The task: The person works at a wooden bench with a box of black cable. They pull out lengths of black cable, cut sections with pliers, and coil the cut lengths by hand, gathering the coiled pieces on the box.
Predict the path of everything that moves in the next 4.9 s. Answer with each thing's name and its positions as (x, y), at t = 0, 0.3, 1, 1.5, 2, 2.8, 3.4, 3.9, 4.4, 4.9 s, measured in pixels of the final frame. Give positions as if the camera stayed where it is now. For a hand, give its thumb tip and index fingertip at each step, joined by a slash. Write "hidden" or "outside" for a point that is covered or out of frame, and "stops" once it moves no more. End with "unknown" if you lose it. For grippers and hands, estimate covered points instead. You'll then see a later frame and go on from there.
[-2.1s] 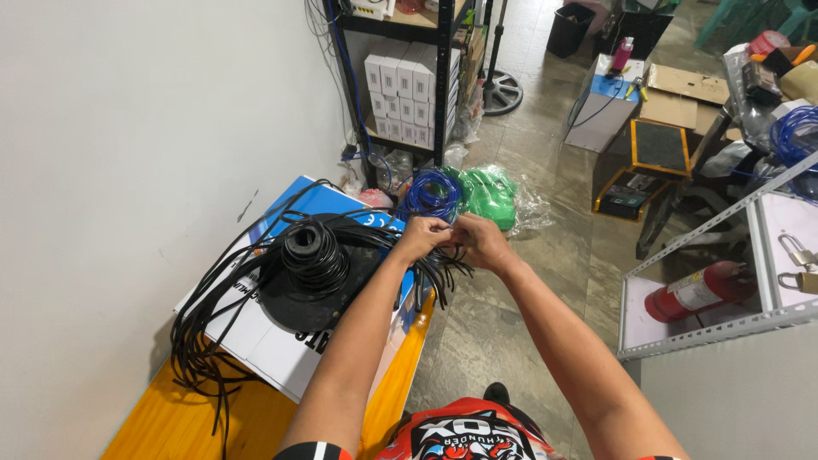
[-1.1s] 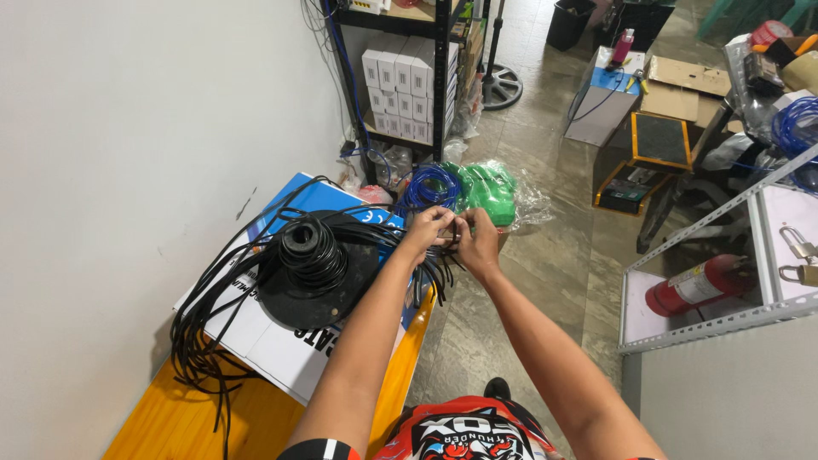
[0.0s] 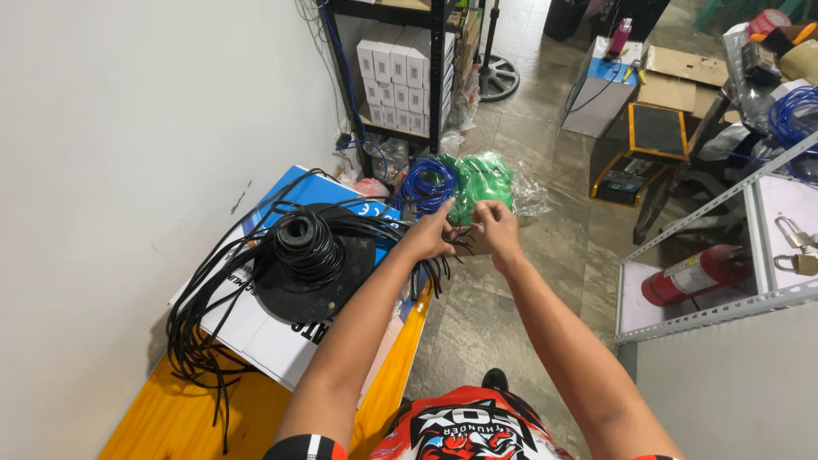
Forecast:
left hand: (455, 251)/(452, 198) (453, 228)/(447, 210) (450, 216)/(447, 217) (450, 214)/(449, 208) (450, 224)/(444, 208) (440, 243)/(443, 223) (444, 224)/(441, 216) (441, 225)/(443, 218) (453, 220)/(454, 216) (456, 233)/(458, 226)
right hand: (480, 204)/(477, 205) (489, 212)/(485, 212) (460, 224)/(459, 206) (459, 221)/(460, 218) (456, 227)/(458, 216) (453, 257)/(450, 251) (464, 226)/(462, 233) (462, 224)/(460, 225) (459, 224)/(459, 222) (453, 223)/(460, 226)

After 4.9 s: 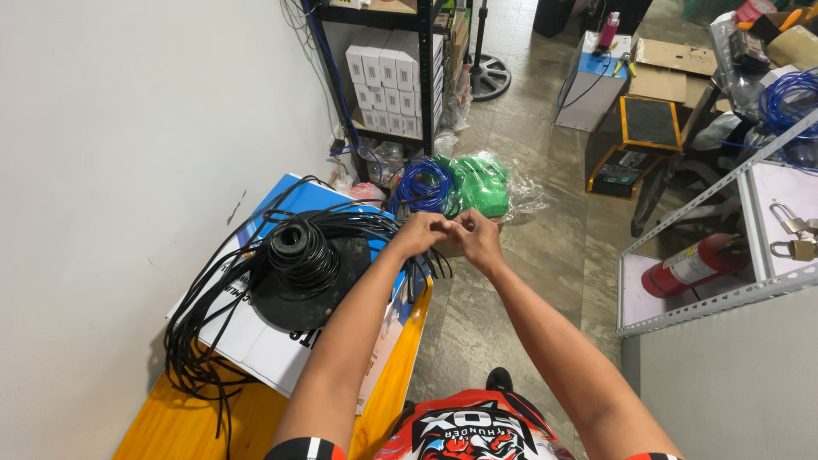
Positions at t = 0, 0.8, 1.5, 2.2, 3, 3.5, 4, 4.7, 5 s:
left hand: (452, 233)/(453, 227) (445, 221)/(441, 219) (440, 220)/(440, 221) (435, 221)/(436, 224) (436, 225)/(436, 226) (432, 218)/(434, 221) (433, 214)/(436, 216) (435, 204)/(437, 208) (430, 197)/(432, 202)
right hand: (449, 223)/(456, 226) (449, 222)/(452, 220) (440, 226)/(449, 222) (438, 228)/(447, 222) (438, 230)/(445, 222) (436, 225)/(440, 221) (439, 224)/(442, 222) (443, 219)/(445, 216) (451, 224)/(452, 224)

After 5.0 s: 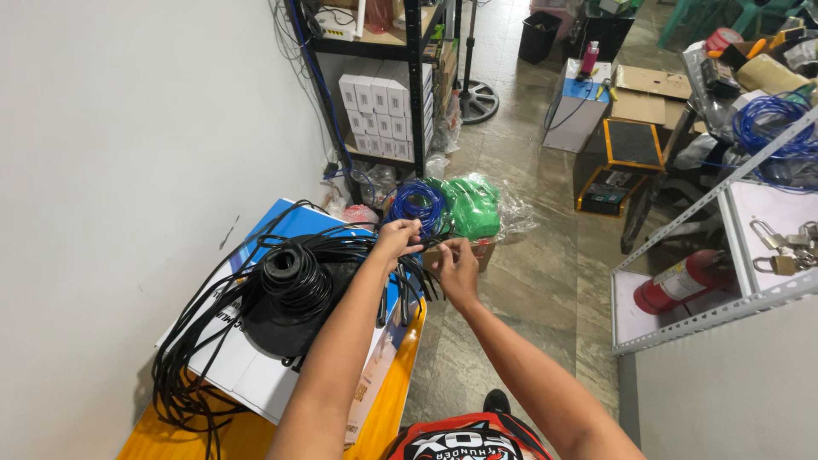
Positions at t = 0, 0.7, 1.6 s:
left hand: (423, 218)/(424, 224) (418, 247)/(417, 240) (432, 248)/(437, 242)
right hand: (443, 246)/(445, 246) (418, 267)/(422, 263) (449, 267)/(451, 261)

